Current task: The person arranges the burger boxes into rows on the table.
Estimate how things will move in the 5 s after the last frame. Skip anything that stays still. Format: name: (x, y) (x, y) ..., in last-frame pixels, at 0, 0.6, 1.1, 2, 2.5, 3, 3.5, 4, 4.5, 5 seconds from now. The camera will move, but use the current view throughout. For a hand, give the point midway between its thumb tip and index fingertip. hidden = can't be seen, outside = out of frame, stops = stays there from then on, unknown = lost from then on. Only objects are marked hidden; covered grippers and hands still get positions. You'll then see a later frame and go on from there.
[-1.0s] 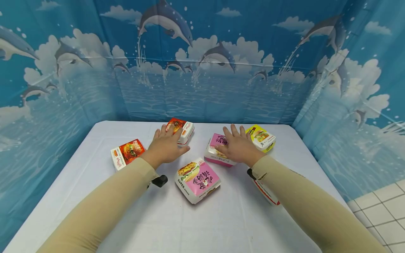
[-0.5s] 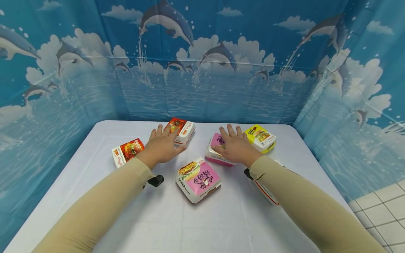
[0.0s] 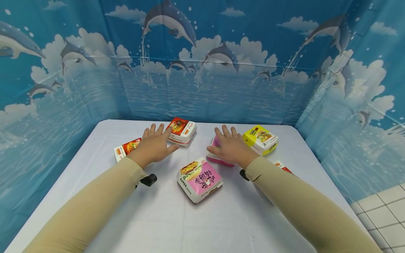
red and white burger box: (130, 153) (130, 153) (130, 153) (131, 158) (129, 161) (130, 162) (130, 163) (131, 165) stops
left hand: (181, 137) (161, 135) (145, 139) (140, 147) (141, 149) (139, 151) (137, 154) (138, 158) stops
right hand: (218, 139) (202, 140) unknown

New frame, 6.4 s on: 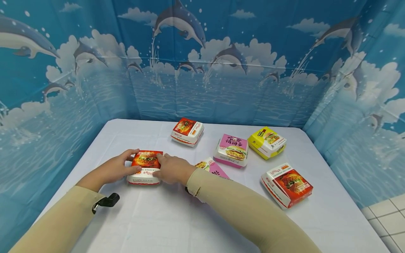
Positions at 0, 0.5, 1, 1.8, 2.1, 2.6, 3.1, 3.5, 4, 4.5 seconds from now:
left hand: (148, 159) (147, 160) (148, 160) (148, 161) (148, 161) (149, 161) (149, 160) (148, 157) (153, 148) (164, 142)

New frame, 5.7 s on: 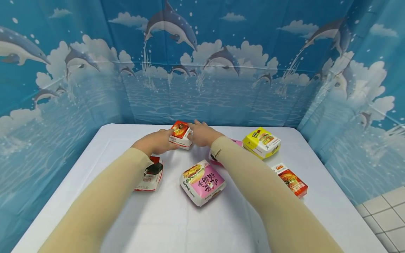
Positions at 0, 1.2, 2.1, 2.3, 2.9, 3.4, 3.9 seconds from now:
left hand: (183, 138) (184, 140) (183, 138) (182, 138) (180, 134) (177, 132) (175, 131)

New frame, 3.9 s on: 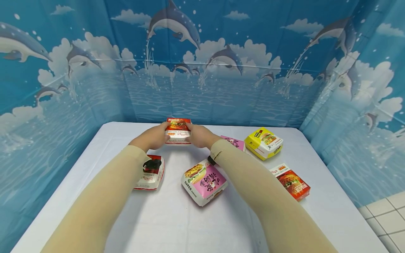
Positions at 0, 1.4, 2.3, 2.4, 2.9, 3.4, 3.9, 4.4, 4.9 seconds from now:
red and white burger box: (178, 131) (164, 130) (157, 135) (156, 135) (156, 136) (156, 141) stops
left hand: (177, 129) (162, 129) (155, 134) (155, 134) (154, 136) (154, 140) stops
right hand: (191, 131) (177, 130) (171, 135) (171, 135) (171, 138) (171, 142) stops

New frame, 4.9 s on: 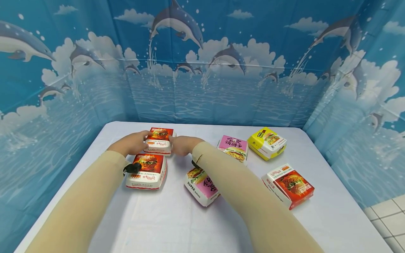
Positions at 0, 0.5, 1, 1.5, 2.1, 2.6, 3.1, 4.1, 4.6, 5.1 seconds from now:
left hand: (157, 140) (157, 141) (157, 141) (157, 140) (157, 140) (155, 136) (162, 133) (192, 146) (203, 150) (217, 144)
right hand: (175, 144) (175, 142) (175, 143) (175, 142) (174, 141) (176, 138) (183, 134) (207, 142) (222, 145) (240, 145)

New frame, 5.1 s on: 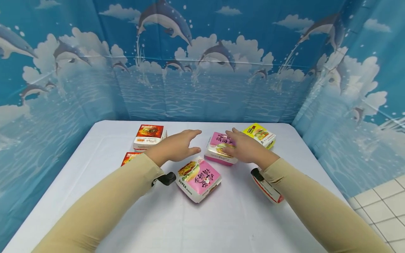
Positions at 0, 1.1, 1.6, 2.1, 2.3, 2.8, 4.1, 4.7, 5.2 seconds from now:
pink burger box: (221, 148) (223, 148) (223, 148) (223, 149) (223, 148) (223, 148) (224, 148) (224, 144) (223, 140)
left hand: (208, 141) (221, 141) (222, 143) stops
right hand: (230, 141) (237, 146) (239, 149) (238, 150) (238, 150) (238, 151) (238, 149) (238, 144) (237, 141)

